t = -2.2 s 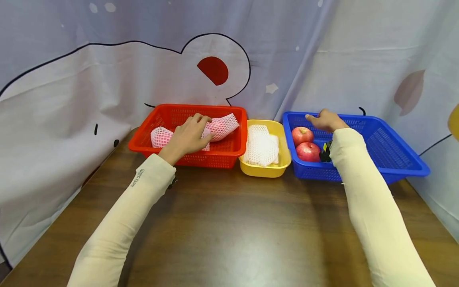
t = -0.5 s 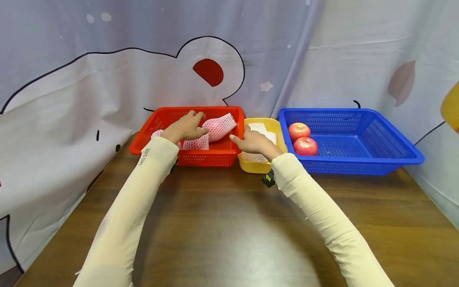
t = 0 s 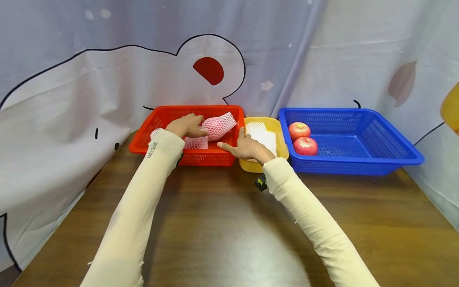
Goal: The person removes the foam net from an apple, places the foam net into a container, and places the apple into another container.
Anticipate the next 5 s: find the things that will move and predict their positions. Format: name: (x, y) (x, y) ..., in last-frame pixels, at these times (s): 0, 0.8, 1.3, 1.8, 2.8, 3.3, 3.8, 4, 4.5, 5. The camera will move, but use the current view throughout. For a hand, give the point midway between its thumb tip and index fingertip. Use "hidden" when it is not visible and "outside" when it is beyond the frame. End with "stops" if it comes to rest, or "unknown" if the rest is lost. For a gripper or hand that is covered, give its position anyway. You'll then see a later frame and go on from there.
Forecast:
large red apple: hidden hidden hidden (198, 141) (199, 139) (203, 137) (207, 134) (208, 133) (213, 133) (218, 134)
white foam net: (194, 143) (193, 142) (195, 143) (198, 142) (199, 140) (203, 137) (207, 135) (208, 134) (213, 134) (218, 135)
left hand: (205, 129) (201, 140) (201, 142) (202, 147) (210, 140) (212, 136) (215, 131) (215, 130) (218, 132) (222, 134)

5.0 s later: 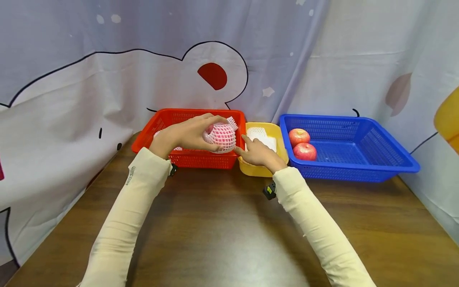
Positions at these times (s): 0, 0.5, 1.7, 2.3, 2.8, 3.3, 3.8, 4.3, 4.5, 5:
large red apple: (219, 137) (226, 151) (245, 188) (253, 195) (252, 202) (244, 206) (249, 210) (249, 209) (249, 207) (251, 204)
white foam net: (219, 138) (226, 152) (245, 189) (253, 196) (251, 203) (242, 207) (246, 210) (247, 209) (246, 207) (245, 205)
left hand: (224, 137) (231, 152) (247, 190) (254, 196) (251, 203) (248, 194) (245, 204) (243, 202) (242, 199) (240, 198)
right hand: (237, 142) (239, 144) (252, 139) (261, 151) (263, 158) (267, 161) (269, 174) (270, 200) (268, 204) (266, 202)

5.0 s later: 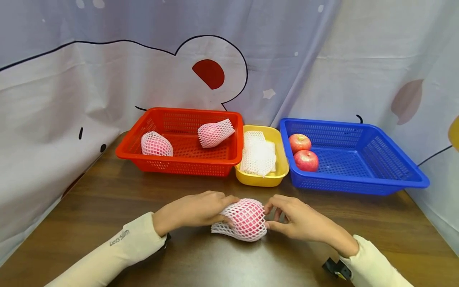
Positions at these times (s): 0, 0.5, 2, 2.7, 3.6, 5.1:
large red apple: (247, 219) (255, 221) (288, 199) (308, 188) (329, 163) (334, 135)
white foam net: (241, 220) (242, 222) (253, 205) (260, 168) (270, 160) (268, 156)
left hand: (236, 212) (229, 212) (238, 193) (243, 166) (269, 151) (276, 169)
right hand: (265, 218) (259, 214) (276, 198) (296, 183) (319, 158) (325, 126)

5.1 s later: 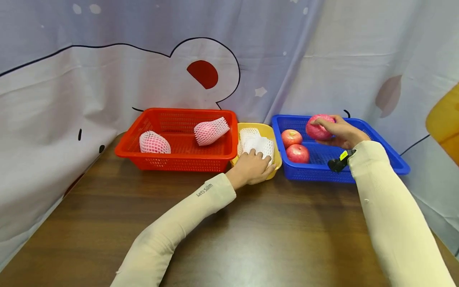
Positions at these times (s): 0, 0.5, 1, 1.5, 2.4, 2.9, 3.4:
large red apple: (321, 128) (320, 141) (320, 149) (321, 152) (324, 156) stops
left hand: (270, 163) (271, 171) (271, 171) (270, 173) (273, 165) (271, 159) (266, 151)
right hand: (314, 121) (311, 138) (314, 145) unknown

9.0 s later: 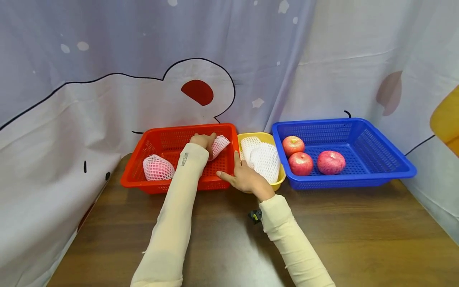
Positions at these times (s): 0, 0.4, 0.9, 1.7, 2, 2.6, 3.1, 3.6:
apple wrapped in white foam net: (217, 147) (219, 148) (218, 146) (222, 137) (226, 135) (228, 136) (231, 140) (238, 148)
left hand: (213, 146) (216, 146) (215, 144) (221, 136) (223, 136) (226, 137) (226, 143) (232, 150)

